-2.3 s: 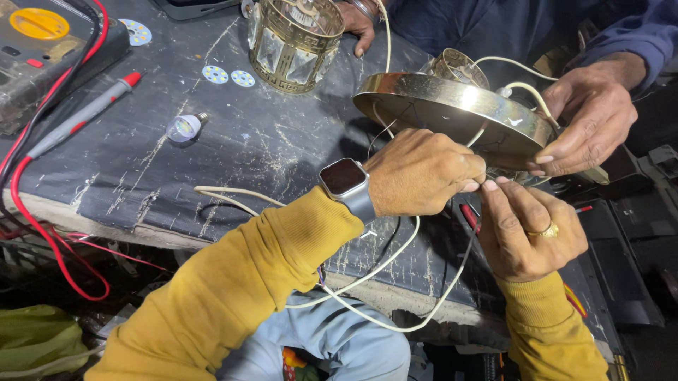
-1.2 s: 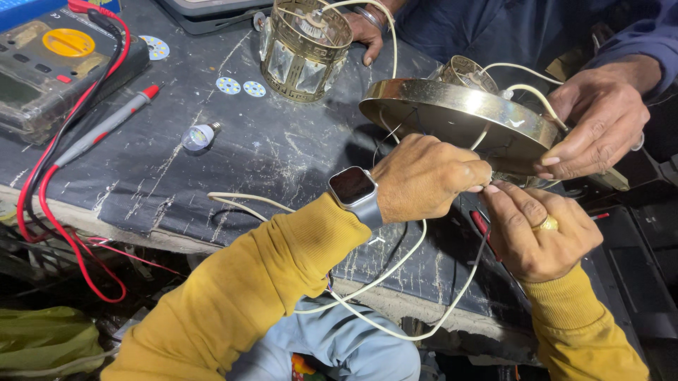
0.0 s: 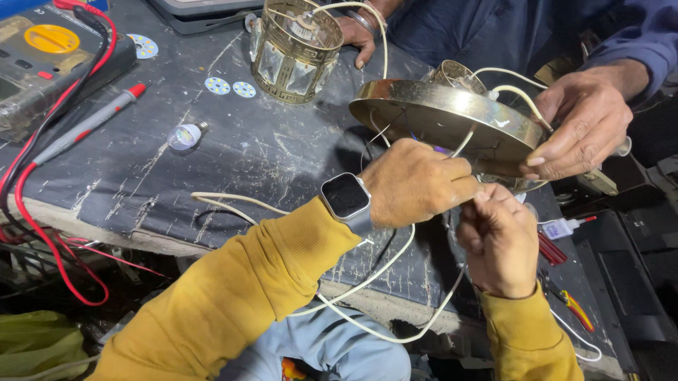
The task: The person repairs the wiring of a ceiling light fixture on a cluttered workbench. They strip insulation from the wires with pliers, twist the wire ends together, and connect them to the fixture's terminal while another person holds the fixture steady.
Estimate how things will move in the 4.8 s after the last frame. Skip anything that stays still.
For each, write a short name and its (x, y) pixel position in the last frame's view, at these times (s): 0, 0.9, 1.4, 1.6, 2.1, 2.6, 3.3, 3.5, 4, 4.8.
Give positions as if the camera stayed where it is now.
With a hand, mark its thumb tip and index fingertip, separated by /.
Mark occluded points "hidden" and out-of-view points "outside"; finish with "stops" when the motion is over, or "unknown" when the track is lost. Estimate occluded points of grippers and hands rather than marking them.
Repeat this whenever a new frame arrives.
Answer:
smartphone in a tan case: hidden hidden hidden outside (443, 359) hidden hidden hidden hidden hidden
thin blue wire: (477, 185) (466, 179) (430, 168) (403, 151) (432, 174) stops
thin brown wire: hidden hidden (480, 204) (480, 204) (480, 204) (480, 204) (455, 195) (449, 193) (450, 190) hidden
left hand: (459, 196)/(461, 190) (461, 186)/(455, 180) (427, 180)/(436, 173) (394, 178)/(403, 168) (434, 181)/(444, 174) (447, 133)/(451, 123) (343, 158)/(364, 160) (384, 132)/(390, 125) (402, 153)/(404, 147) (404, 148)/(406, 137)
right hand: (482, 194)/(476, 201) (469, 251)/(451, 262) outside outside (478, 368)/(471, 380) (473, 226)/(467, 214) (447, 197)/(444, 184) (448, 206)/(445, 191) (447, 213)/(433, 199) (423, 214)/(424, 184)

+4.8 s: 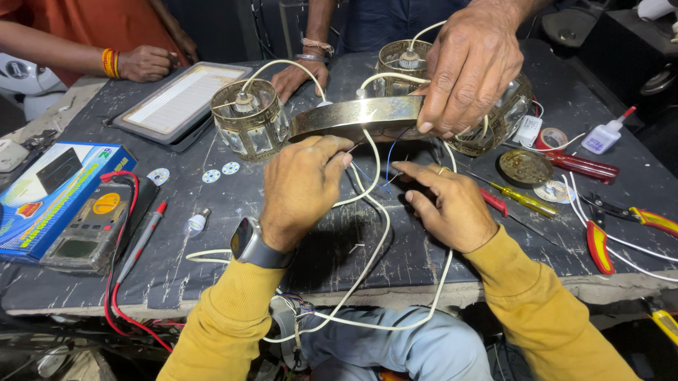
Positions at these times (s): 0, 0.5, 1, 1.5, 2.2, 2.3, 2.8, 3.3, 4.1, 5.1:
left hand: (346, 155)/(348, 144) (314, 158)/(317, 147) (325, 166)/(329, 156) (360, 153)/(361, 148) (370, 169)/(371, 164) (355, 158)/(355, 149) (415, 176)/(418, 150) (403, 179)/(403, 171) (413, 178)/(415, 169) (390, 181)/(400, 159)
right hand: (414, 195)/(401, 169) (452, 165)/(456, 160) (428, 167)/(430, 149) (428, 178)/(425, 177) (394, 174)/(395, 185) (402, 178)/(396, 182) (428, 169)/(423, 170) (433, 175)/(432, 174) (427, 179)/(428, 178) (427, 187)/(432, 179)

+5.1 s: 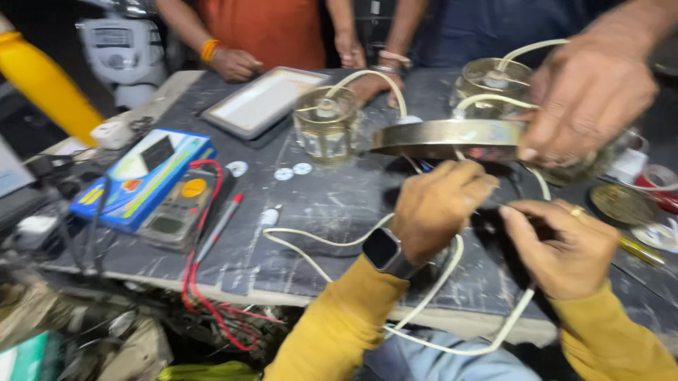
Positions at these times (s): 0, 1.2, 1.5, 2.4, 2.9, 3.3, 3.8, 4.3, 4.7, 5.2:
left hand: (475, 204)/(491, 183) (489, 197)/(491, 186) (485, 200)/(487, 192) (486, 200)/(488, 195) (487, 199)/(488, 193) (479, 204)/(482, 198) (475, 201)/(487, 191) (482, 198)/(487, 190) (476, 202)/(482, 190) (477, 195)/(479, 192)
right hand: (512, 215)/(520, 208) (505, 190)/(511, 191) (513, 196)/(514, 197) (517, 205)/(521, 187) (504, 205)/(510, 191) (511, 200)/(517, 194) (519, 210)/(535, 187) (504, 203)/(505, 188) (507, 213)/(517, 186) (504, 191)/(507, 186)

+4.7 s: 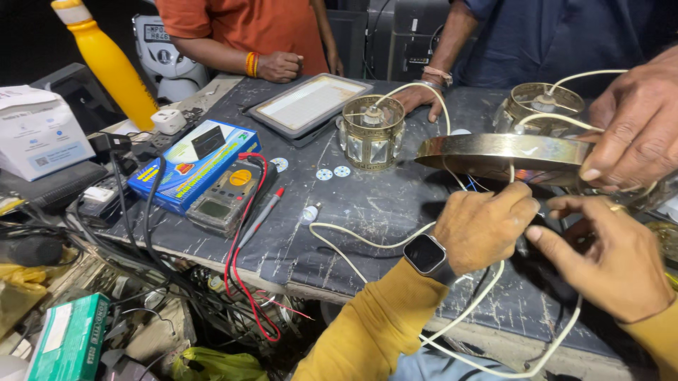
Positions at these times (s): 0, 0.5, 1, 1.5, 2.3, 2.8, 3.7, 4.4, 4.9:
thin brown wire: (539, 214) (539, 207) (538, 207) (537, 206) (546, 202) (547, 201) (541, 205) stops
left hand: (518, 221)/(526, 210) (518, 215)/(521, 212) (517, 216)/(521, 210) (520, 213)/(523, 209) (531, 211)/(534, 205) (533, 215)/(534, 211) (528, 217)/(528, 211) (515, 210)/(526, 205) (522, 215)/(530, 206)
right hand: (548, 236)/(561, 210) (543, 215)/(548, 210) (540, 222)/(547, 206) (549, 207)/(550, 209) (554, 206)/(555, 203) (556, 204)/(547, 219) (549, 210)/(551, 206) (545, 209)/(539, 216) (539, 204)/(535, 208)

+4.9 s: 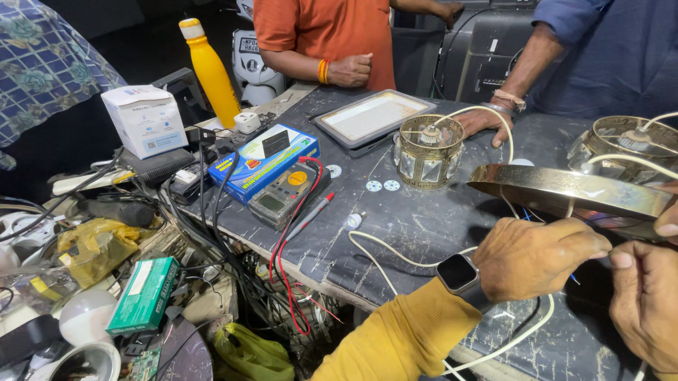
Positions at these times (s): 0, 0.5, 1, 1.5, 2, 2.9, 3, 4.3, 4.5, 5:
thin blue wire: (573, 277) (576, 282) (587, 275) (603, 265) (603, 265) (603, 265) (603, 265) hidden hidden hidden
left hand: (590, 260)/(601, 253) (589, 261)/(598, 251) (595, 269)/(601, 259) (476, 198)/(489, 235) (523, 233)/(512, 222) (546, 268)/(544, 268) (549, 269)/(541, 269) (627, 261)/(658, 256) (628, 264)/(641, 265) (631, 267)/(621, 267)
right hand: (618, 253)/(612, 257) (619, 249)/(604, 244) (625, 254)/(622, 292) outside/(639, 291) (622, 257)/(631, 258) (567, 242)/(565, 245) (563, 245)/(563, 245) (666, 268)/(658, 268) (677, 266)/(664, 262) outside

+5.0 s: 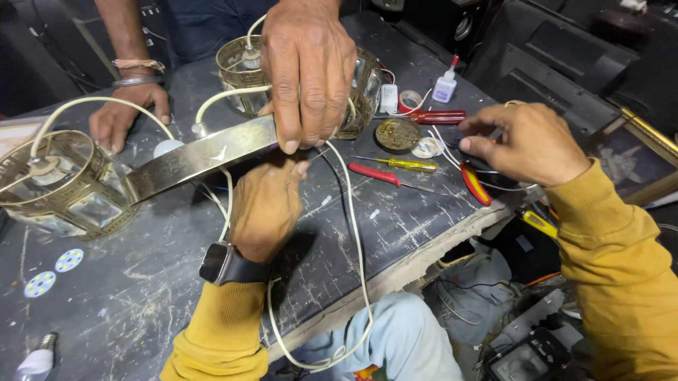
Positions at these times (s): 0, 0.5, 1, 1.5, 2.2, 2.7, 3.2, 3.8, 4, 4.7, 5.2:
red and yellow pliers: (477, 171) (477, 171) (366, 193) (351, 192) (337, 190) (339, 189) (343, 187) (333, 181) (337, 179) (354, 189) (333, 196)
left hand: (301, 164)/(300, 166) (309, 160)/(309, 162) (306, 161)/(310, 158) (309, 162)/(316, 154) (340, 190)/(307, 166) (323, 166)/(307, 156) (293, 170)/(311, 135) (295, 179)/(318, 149) (300, 185)/(320, 148) (304, 164)/(309, 162) (306, 162)/(312, 151)
right hand: (464, 139)/(468, 122) (472, 206)/(505, 125) (380, 219)/(373, 158) (358, 220)/(357, 160) (354, 212)/(340, 196) (335, 204)/(332, 180) (324, 186)/(334, 174) (316, 182)/(322, 170) (321, 176)/(327, 166) (340, 199)/(354, 172) (325, 214)/(342, 175)

